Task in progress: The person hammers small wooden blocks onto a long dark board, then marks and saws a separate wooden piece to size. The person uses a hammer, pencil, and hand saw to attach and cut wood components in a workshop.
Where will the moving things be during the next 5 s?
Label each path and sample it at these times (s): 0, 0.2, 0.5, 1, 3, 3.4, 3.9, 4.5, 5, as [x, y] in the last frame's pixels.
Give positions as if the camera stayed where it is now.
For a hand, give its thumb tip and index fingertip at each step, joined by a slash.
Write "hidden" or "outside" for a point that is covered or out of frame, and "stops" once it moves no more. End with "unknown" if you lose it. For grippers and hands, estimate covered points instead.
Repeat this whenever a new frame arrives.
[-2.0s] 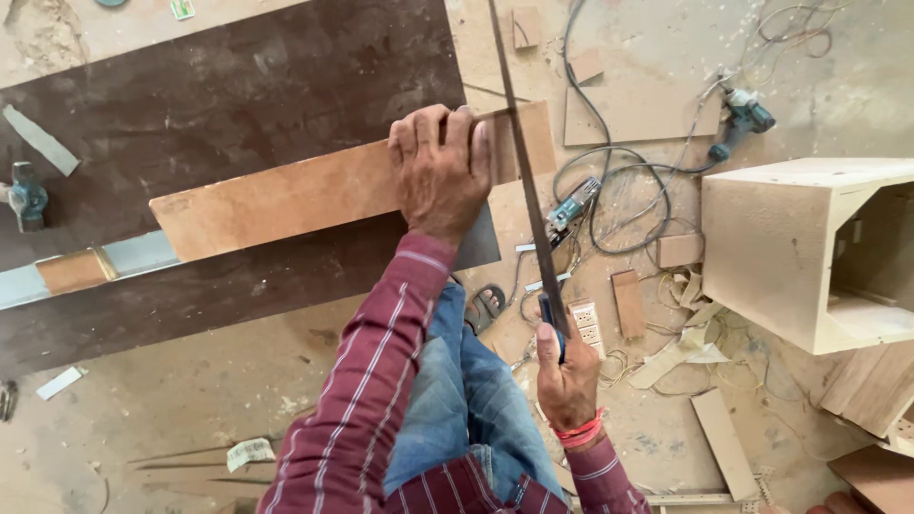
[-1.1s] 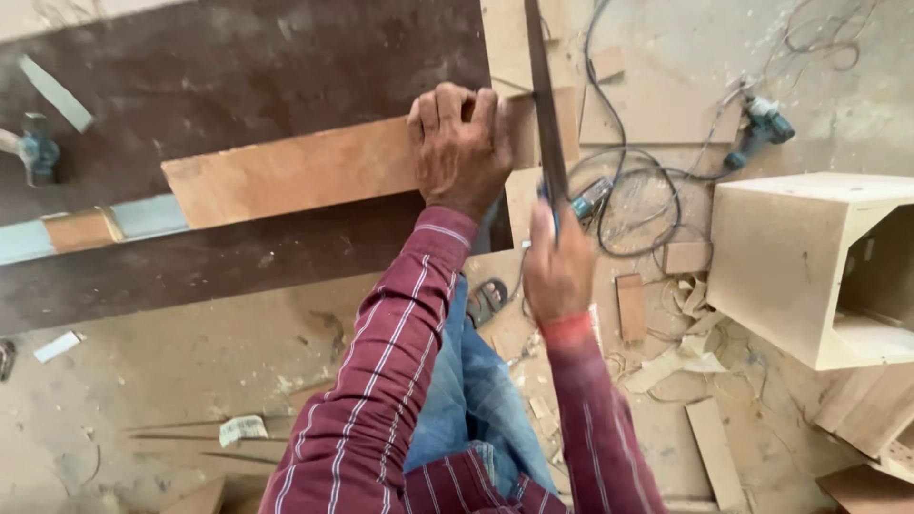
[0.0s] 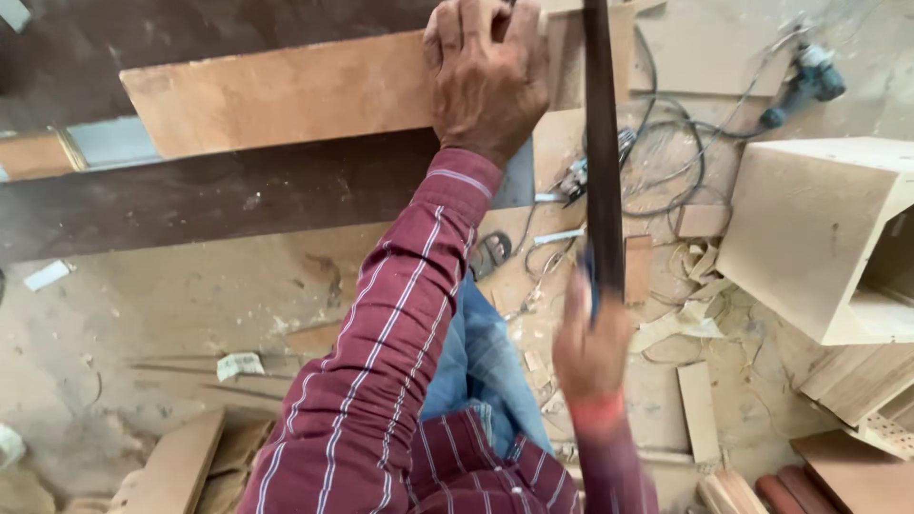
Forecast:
hand saw with blue handle: [603, 150] [605, 166] [601, 168] [589, 188] [590, 85] [613, 64] [603, 73] [583, 63] [602, 90]
light brown wooden plank: [378, 86] [384, 92] [383, 87] [385, 84] [362, 49] outside outside outside outside
left hand: [541, 36]/[526, 16] [545, 31]/[528, 16] [541, 36]/[524, 17] [542, 37]/[521, 29] outside outside outside outside outside
right hand: [570, 277]/[572, 274] [583, 294]/[578, 294] [575, 294]/[577, 276] [567, 290]/[572, 273] [582, 245]/[558, 254] [592, 236]/[566, 240] [591, 266]/[568, 262] [581, 235]/[563, 239] [593, 255]/[571, 258]

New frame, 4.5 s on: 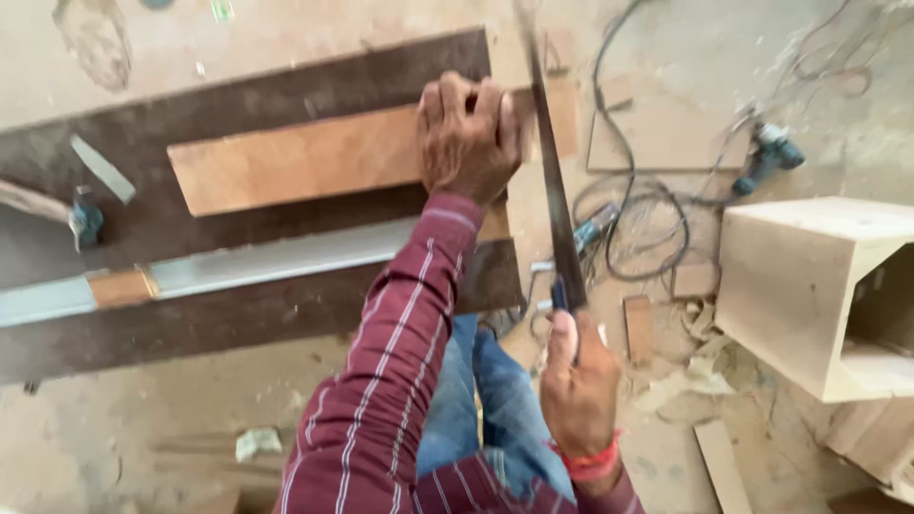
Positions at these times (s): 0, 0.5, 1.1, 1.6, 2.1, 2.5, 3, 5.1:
hand saw with blue handle: [554, 186] [572, 206] [549, 114] [583, 239] [573, 183] [587, 246] [591, 244] [617, 223]
light brown wooden plank: [376, 148] [375, 150] [377, 152] [373, 155] [375, 162] [378, 155] [382, 157] [394, 136]
left hand: [511, 102]/[492, 98] [513, 94]/[496, 91] [515, 98]/[498, 96] [519, 101]/[502, 92] [514, 99]/[495, 101] [515, 113]/[504, 106] [518, 106]/[502, 98] [519, 67]/[488, 62]
right hand: [566, 325]/[553, 326] [578, 343]/[561, 343] [549, 212]/[548, 217] [608, 406]/[592, 392] [594, 323]/[577, 317] [602, 400]/[586, 391] [595, 400]/[580, 392] [628, 313]/[613, 329]

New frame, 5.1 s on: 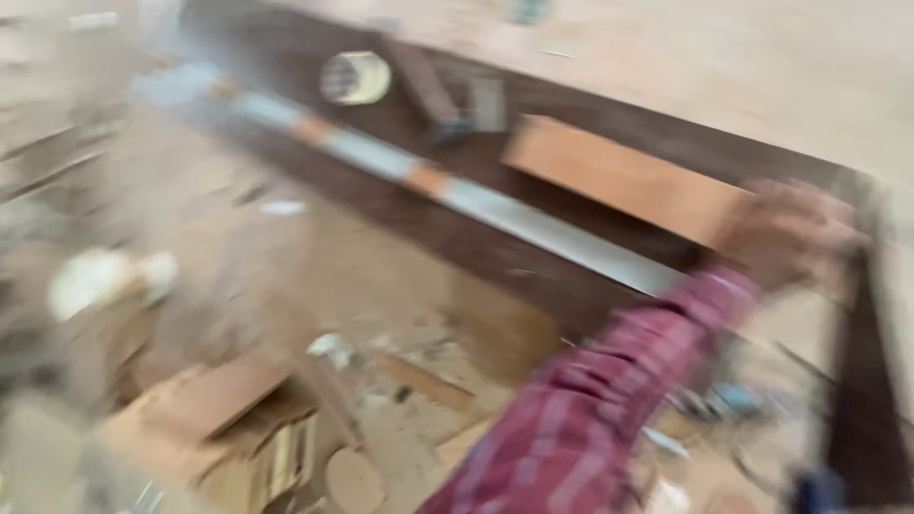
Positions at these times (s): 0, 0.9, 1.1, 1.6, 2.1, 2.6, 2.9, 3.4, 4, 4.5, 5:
hand saw with blue handle: [861, 400] [809, 391] [853, 250] [863, 259] [841, 285] [831, 323] [783, 371] [852, 300] outside [852, 274] [831, 333]
light brown wooden plank: [678, 197] [652, 196] [653, 198] [659, 197] [656, 198] [662, 195] [666, 189] [655, 200] [644, 210] [651, 199] [655, 201]
left hand: [853, 211]/[818, 192] [815, 223]/[791, 218] [818, 217]/[786, 217] [826, 217]/[800, 213] [825, 212]/[797, 208] [830, 214]/[806, 205] [822, 221]/[813, 201] [821, 223]/[801, 214] [819, 200]/[794, 192] [812, 219]/[786, 216] [824, 220]/[802, 214]
right hand: [815, 485]/[776, 490] outside [793, 353]/[775, 357] [796, 361]/[775, 372] [769, 393]/[753, 398] [756, 434]/[740, 437] [707, 465]/[695, 464] [792, 443]/[780, 429] outside/[833, 513] [796, 380]/[774, 378] [763, 465]/[760, 447]

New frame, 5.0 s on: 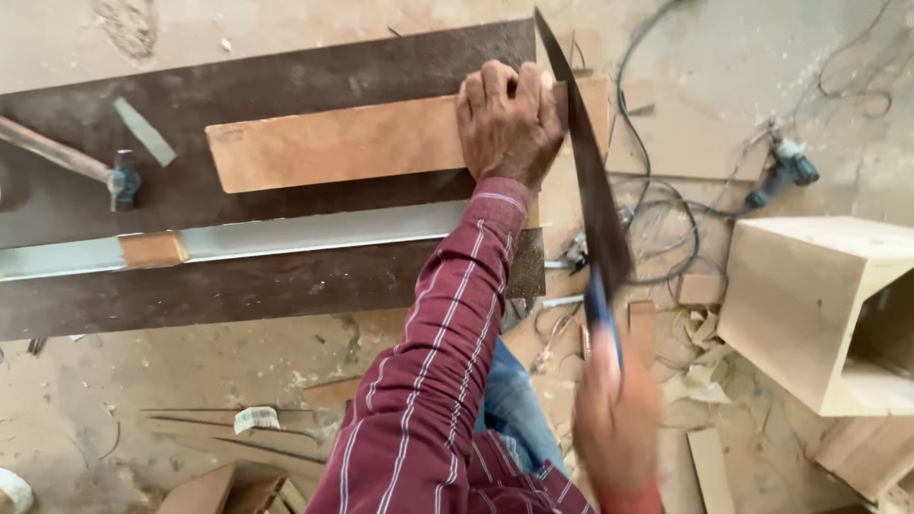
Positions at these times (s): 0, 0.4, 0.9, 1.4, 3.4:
hand saw with blue handle: [594, 186] [618, 265] [606, 267] [580, 271] [602, 251]
left hand: [547, 78]/[530, 81] [555, 90]/[532, 83] [560, 106]/[538, 115] [560, 119]/[536, 125] unknown
right hand: [600, 330]/[595, 310] [618, 424]/[603, 415] [608, 408]/[601, 396] [563, 384]/[567, 380] [598, 386]/[584, 388]

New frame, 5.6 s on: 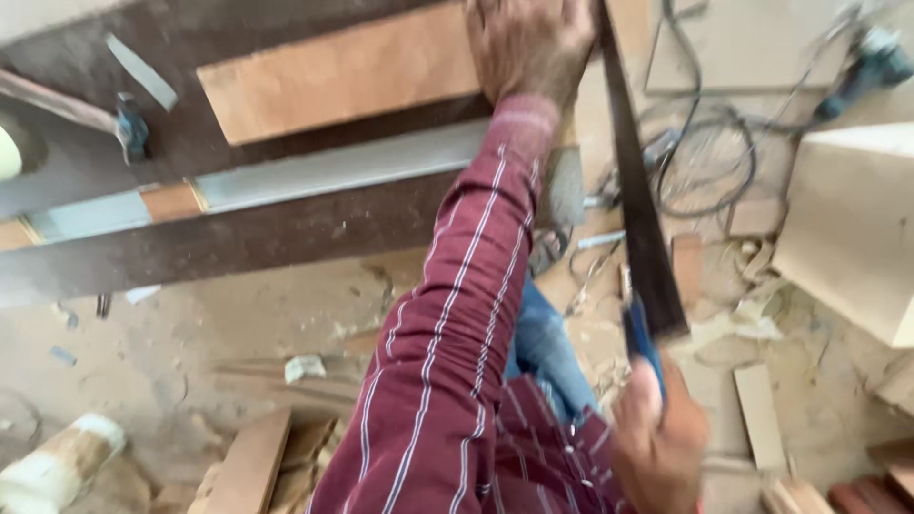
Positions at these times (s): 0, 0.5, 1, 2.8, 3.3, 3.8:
hand saw with blue handle: [638, 207] [642, 211] [618, 203] [640, 222] [648, 212] [635, 187]
light brown wooden plank: [428, 54] [427, 52] [425, 51] hidden hidden [440, 38]
right hand: [639, 361]/[625, 360] [638, 361]/[628, 367] [620, 347]/[615, 353] [651, 374]/[656, 346] [647, 358]/[645, 340] [635, 333]/[639, 306]

